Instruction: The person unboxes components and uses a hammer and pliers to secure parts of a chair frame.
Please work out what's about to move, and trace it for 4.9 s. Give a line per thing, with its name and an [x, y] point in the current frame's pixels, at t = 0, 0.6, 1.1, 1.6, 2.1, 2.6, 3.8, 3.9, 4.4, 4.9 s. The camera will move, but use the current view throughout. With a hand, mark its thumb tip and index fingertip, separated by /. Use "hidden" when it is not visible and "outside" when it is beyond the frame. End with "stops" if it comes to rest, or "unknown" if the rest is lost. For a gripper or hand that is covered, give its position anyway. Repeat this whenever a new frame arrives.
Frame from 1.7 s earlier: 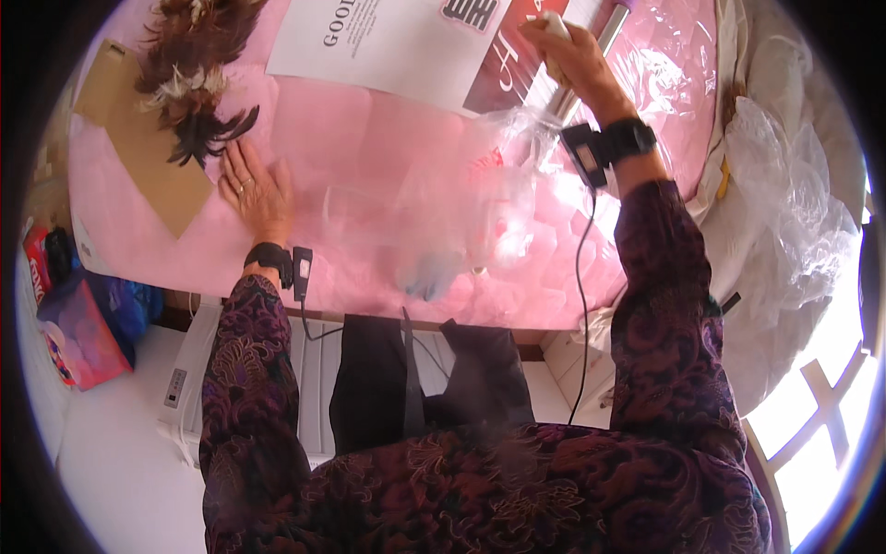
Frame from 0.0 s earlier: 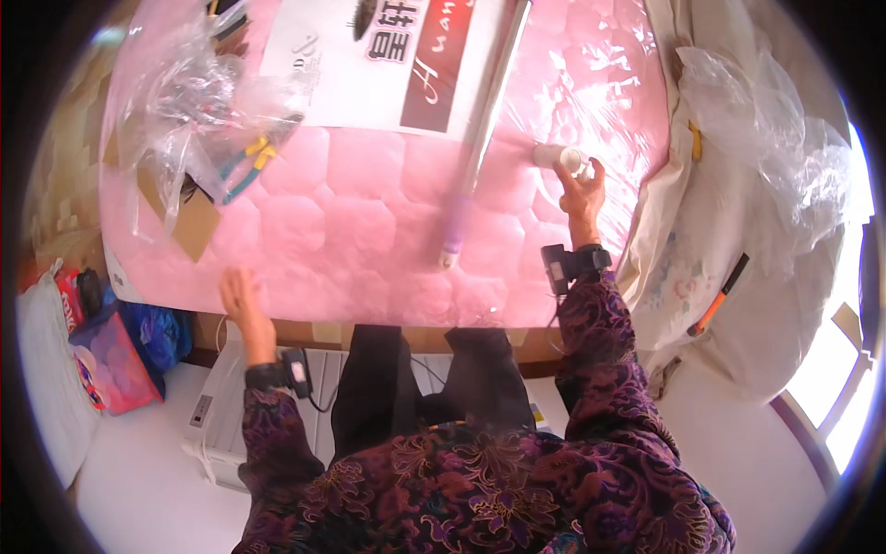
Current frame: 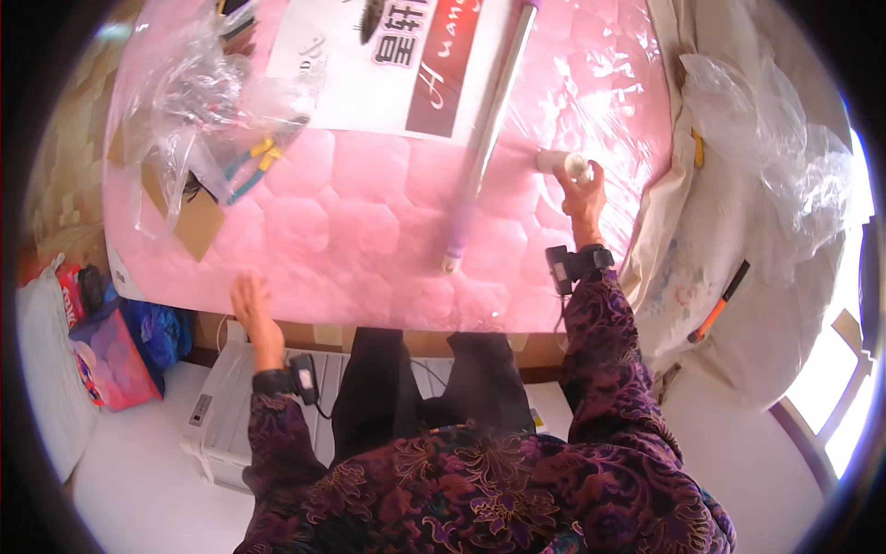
small white bottle: [563, 165] [445, 87] [359, 71] [359, 71] [359, 71] [359, 71] hidden hidden hidden hidden
small beige bundle: hidden hidden [394, 65] [386, 130] [382, 125] [382, 125] hidden hidden hidden hidden
left hand: [252, 280]/[248, 273] [299, 311]/[298, 304] [296, 327]/[296, 321] [294, 328]/[299, 322] [297, 353]/[300, 346] [292, 421]/[294, 414] [159, 442]/[160, 434] [155, 445]/[157, 436] [134, 440]/[138, 433] [120, 429]/[124, 422]
right hand: [558, 169]/[591, 165] [439, 100]/[467, 82] [382, 93]/[412, 73] [393, 105]/[416, 106] [434, 145]/[453, 133] [442, 229]/[448, 211] [216, 266]/[218, 251] [196, 264]/[198, 246] [194, 254]/[194, 220] [185, 258]/[193, 229]

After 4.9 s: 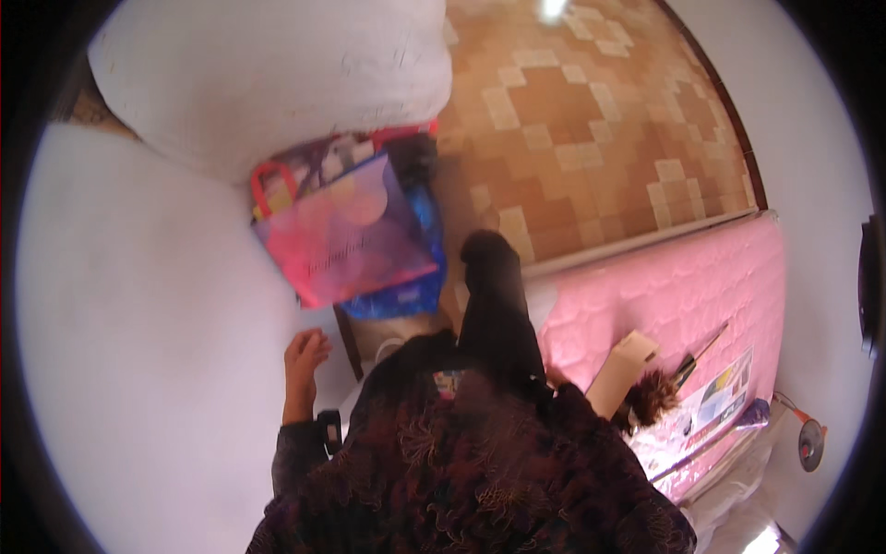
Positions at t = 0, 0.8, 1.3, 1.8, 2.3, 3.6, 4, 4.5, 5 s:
left hand: [316, 336]/[321, 331] [474, 136]/[471, 140] [508, 58]/[505, 65] outside outside outside outside outside outside
right hand: [527, 371]/[539, 358] [584, 293]/[579, 294] [614, 184]/[610, 189] [635, 114]/[632, 119] [623, 26]/[624, 31] outside outside outside outside

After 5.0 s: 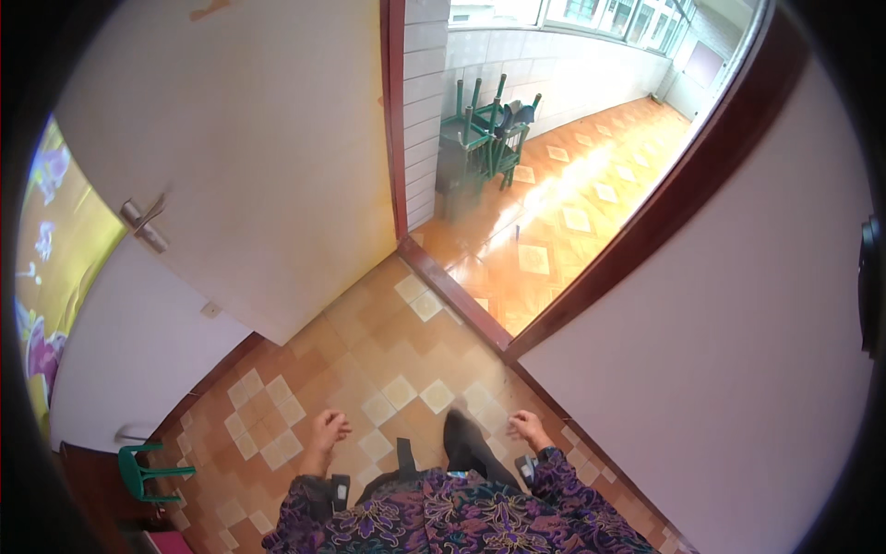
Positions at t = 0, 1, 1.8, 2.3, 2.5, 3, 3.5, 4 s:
grey and blue cloth: [516, 115] [516, 115] [516, 119] [486, 87] [474, 137] [473, 152] stops
green metal chair with black seat: [507, 138] [507, 138] [507, 138] [507, 138] [507, 138] [507, 138] [498, 101] [518, 88]
left hand: [342, 412]/[344, 412] [358, 220]/[359, 226] [405, 156]/[404, 163] [408, 156]/[406, 162] [409, 155]/[408, 161] [408, 162]/[407, 168] stops
right hand: [508, 417]/[507, 417] [487, 173]/[485, 180] [527, 125]/[529, 126] [493, 86]/[493, 80] [491, 140]/[492, 136] [527, 128]/[524, 140] [516, 128]/[514, 131] [537, 120]/[531, 127]

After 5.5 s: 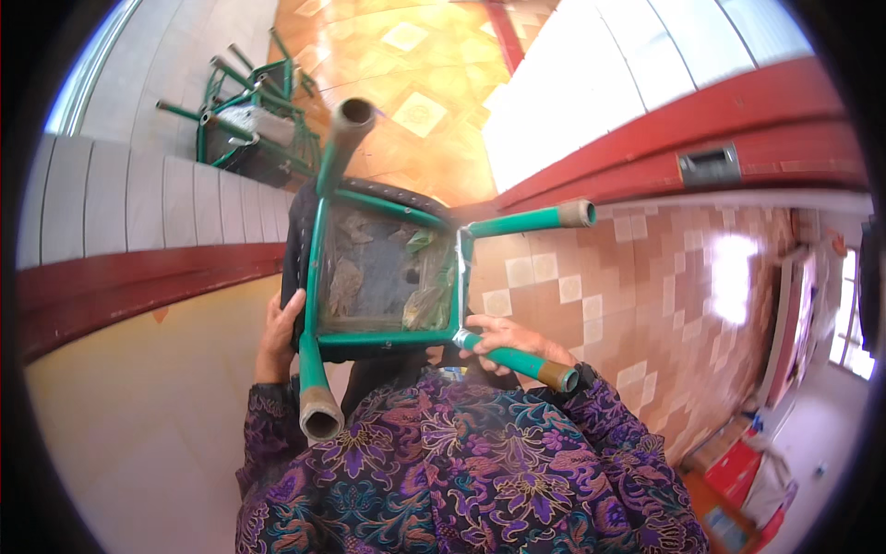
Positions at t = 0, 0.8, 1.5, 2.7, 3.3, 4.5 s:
green metal chair with black seat: [383, 274] [659, 360] [801, 373] [815, 334] [811, 348] [817, 380]
left hand: [303, 292]/[310, 292] [566, 280]/[560, 276] [751, 274]/[746, 278] unknown
right hand: [479, 347]/[465, 329] [573, 408]/[567, 396] [743, 381]/[739, 384] [805, 355]/[801, 353] [791, 358]/[789, 353] [795, 381]/[795, 378]

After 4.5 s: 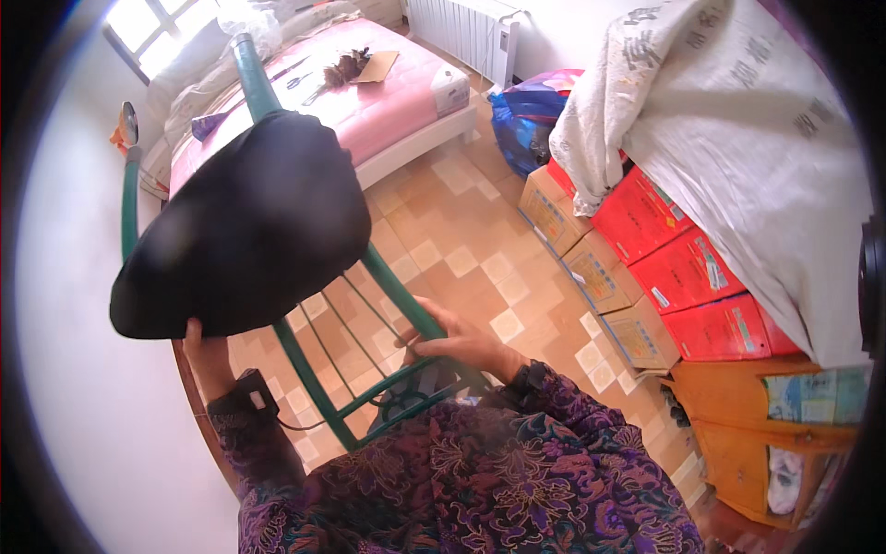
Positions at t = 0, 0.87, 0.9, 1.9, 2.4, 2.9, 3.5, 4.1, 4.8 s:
green metal chair with black seat: [246, 235] [309, 60] [312, 56] [344, 4] [346, 16] [366, 3] outside outside outside
left hand: [191, 319]/[197, 288] [266, 79]/[268, 85] [270, 73]/[273, 77] [317, 0]/[309, 9] [324, 6]/[319, 12] outside outside outside outside
right hand: [422, 349]/[405, 303] [520, 88]/[526, 89] [527, 83]/[534, 86] [537, 94]/[545, 95] [510, 23]/[516, 23] [506, 34]/[513, 31] [505, 35]/[514, 33] [507, 37]/[516, 35] outside

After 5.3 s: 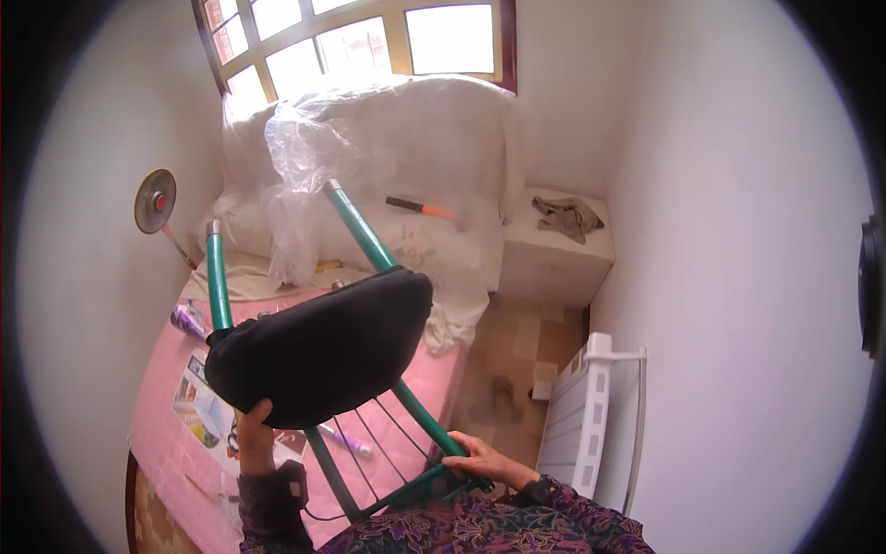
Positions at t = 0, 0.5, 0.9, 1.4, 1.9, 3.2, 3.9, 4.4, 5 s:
green metal chair with black seat: [321, 349] [317, 167] [380, 116] [456, 52] [470, 26] [474, 44] [481, 43] [492, 38] [488, 36]
left hand: [268, 402]/[255, 365] [266, 219]/[281, 208] [331, 144]/[344, 139] [404, 60]/[408, 61] [423, 21]/[425, 24] [440, 54]/[443, 56] [470, 67]/[457, 67] [464, 56]/[462, 55] [467, 50]/[463, 53]
right hand: [444, 461]/[438, 446] [480, 244]/[457, 240] [498, 176]/[495, 152] [519, 74]/[519, 70] [520, 13]/[515, 6] [502, 13]/[502, 10] [520, 18]/[519, 13] [518, 15]/[518, 11] [512, 27]/[512, 28]

